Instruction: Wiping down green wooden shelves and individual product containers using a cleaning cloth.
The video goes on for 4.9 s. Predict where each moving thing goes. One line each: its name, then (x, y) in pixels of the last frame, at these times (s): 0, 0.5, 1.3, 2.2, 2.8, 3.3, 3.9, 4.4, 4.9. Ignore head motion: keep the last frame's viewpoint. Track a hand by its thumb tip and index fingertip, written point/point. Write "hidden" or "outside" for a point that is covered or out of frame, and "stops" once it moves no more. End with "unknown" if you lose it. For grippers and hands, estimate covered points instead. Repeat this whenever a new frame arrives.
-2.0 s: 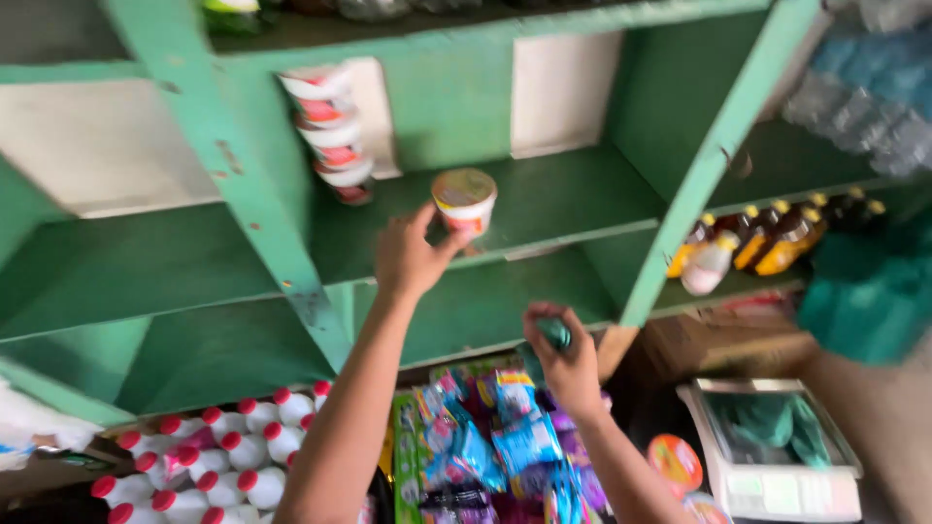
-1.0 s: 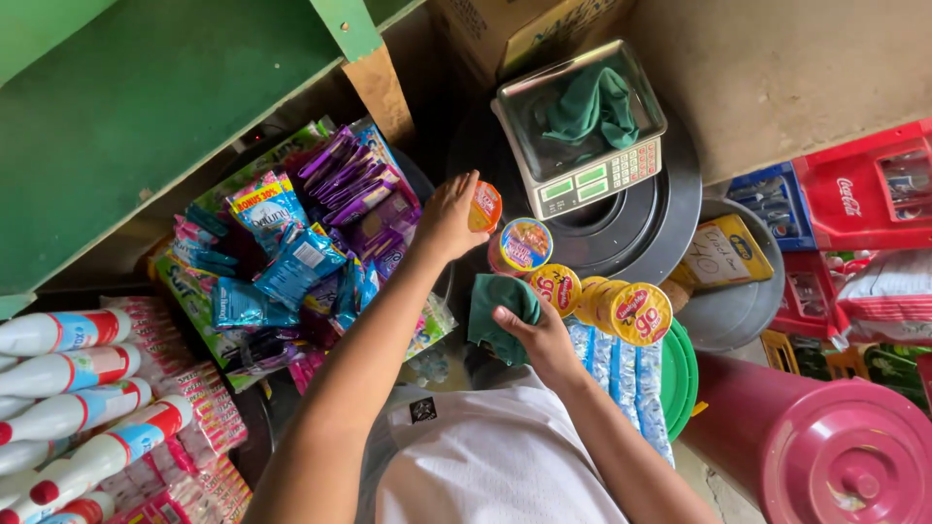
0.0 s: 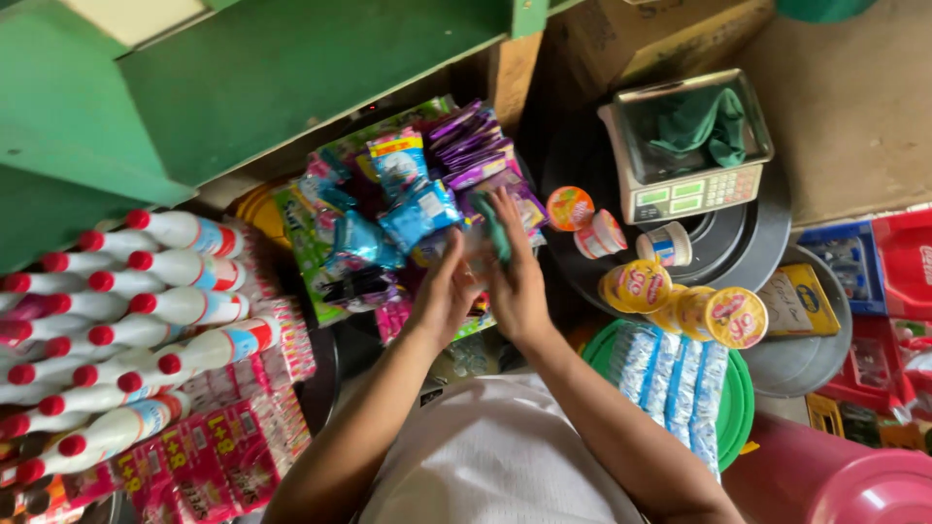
green cleaning cloth: (495, 233) (357, 278) (290, 277) (324, 259) (331, 260) (439, 233) (306, 278) (305, 290) (364, 240)
white noodle cup with orange lid: (478, 250) (359, 255) (328, 261) (317, 234) (311, 258) (305, 261) (312, 290) (332, 268) (18, 125)
left hand: (452, 240)/(474, 231) (328, 240)/(368, 224) (312, 260)/(346, 238) (271, 239)/(336, 214) (271, 252)/(336, 224) (315, 278)/(306, 230) (369, 304)/(303, 241) (356, 286)/(314, 237) (131, 136)/outside
right hand: (487, 244)/(499, 202) (353, 310)/(364, 238) (307, 294)/(293, 232) (334, 280)/(327, 219) (344, 306)/(306, 250) (453, 213)/(442, 219) (337, 307)/(298, 255) (331, 325)/(286, 270) (372, 207)/(367, 194)

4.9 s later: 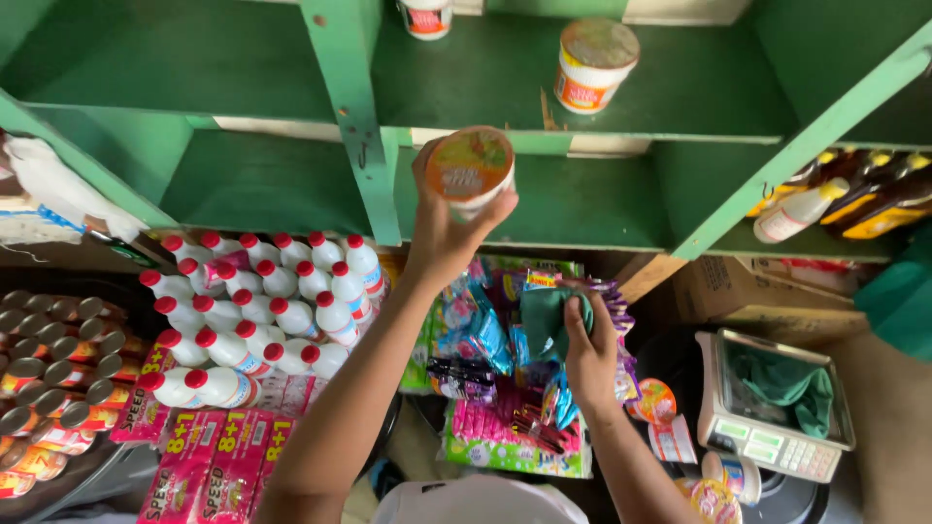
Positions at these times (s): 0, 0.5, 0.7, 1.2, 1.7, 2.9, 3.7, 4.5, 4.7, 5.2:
green cleaning cloth: (550, 320) (540, 151) (529, 146) (528, 140) (554, 292) (693, 457) (722, 466) (563, 327) (520, 317) (514, 315)
white noodle cup with orange lid: (470, 172) (510, 64) (496, 70) (512, 82) (516, 105) stops
white noodle cup with orange lid: (652, 400) (652, 400) (652, 400) (652, 400) (652, 400) (652, 400) (688, 371) (529, 331) (488, 317) (479, 303)
left hand: (512, 199)/(453, 139) (506, 108)/(488, 39) (514, 116)/(467, 37) (503, 126)/(476, 70) (478, 220)/(469, 187) (657, 411)/(662, 391) (670, 392)/(701, 352) (515, 308)/(529, 304) (483, 309)/(497, 304) (473, 289)/(479, 281)
right hand: (575, 301)/(566, 292) (530, 118)/(552, 80) (525, 109)/(545, 75) (508, 118)/(531, 89) (570, 269)/(570, 257) (714, 459)/(690, 444) (744, 466)/(721, 451) (553, 370)/(580, 311) (508, 362)/(521, 302) (492, 351)/(515, 293)

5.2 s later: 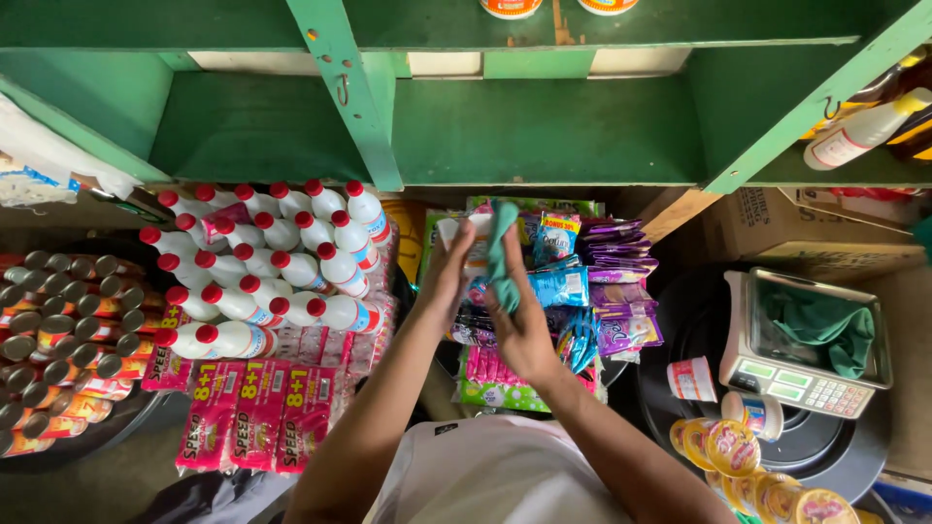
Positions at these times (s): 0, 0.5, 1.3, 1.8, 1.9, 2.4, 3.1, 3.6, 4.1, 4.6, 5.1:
green cleaning cloth: (502, 255) (526, 267) (544, 270) (546, 252) (530, 257) (513, 267) (542, 255) (541, 270) (529, 262) (507, 289) (531, 279)
white noodle cup with orange lid: (469, 240) (497, 242) (477, 225) (509, 272) (491, 261) (478, 260) (503, 267) (506, 273) (494, 262) (487, 250) (482, 249)
left hand: (461, 225)/(471, 216) (486, 224)/(489, 220) (484, 258)/(477, 189) (516, 273)/(504, 243) (505, 259)/(488, 235) (485, 244)/(500, 238) (497, 251)/(510, 245) (475, 248)/(521, 257) (484, 254)/(523, 257) (468, 243)/(511, 251) (449, 240)/(489, 237)
right hand: (479, 293)/(503, 229) (506, 302)/(533, 247) (542, 284)/(552, 249) (540, 272)/(548, 237) (517, 292)/(545, 232) (500, 300)/(534, 240) (527, 278)/(545, 227) (522, 295)/(538, 240) (513, 292)/(546, 235) (508, 341)/(502, 273) (521, 314)/(527, 266)

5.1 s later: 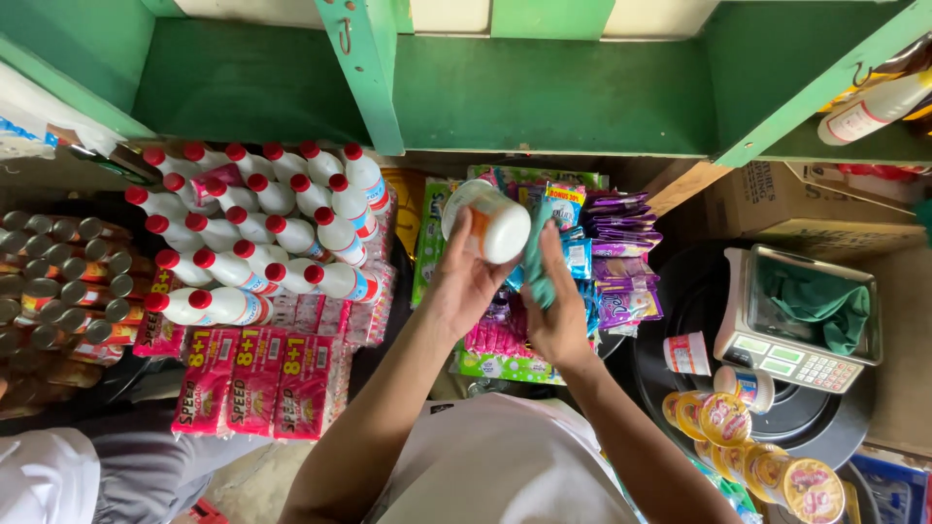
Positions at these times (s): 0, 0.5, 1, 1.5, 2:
green cleaning cloth: (537, 255) (501, 265) (525, 248) (555, 259) (546, 289)
white noodle cup with orange lid: (488, 223) (503, 227) (491, 241) (480, 232) (513, 236)
left hand: (454, 212)/(494, 210) (510, 267)/(495, 220) (514, 272)/(486, 210) (506, 262)/(461, 204) (471, 242)/(484, 214)
right hand: (526, 290)/(535, 241) (489, 322)/(485, 249) (516, 296)/(519, 233) (566, 273)/(561, 255) (518, 275)/(545, 231)

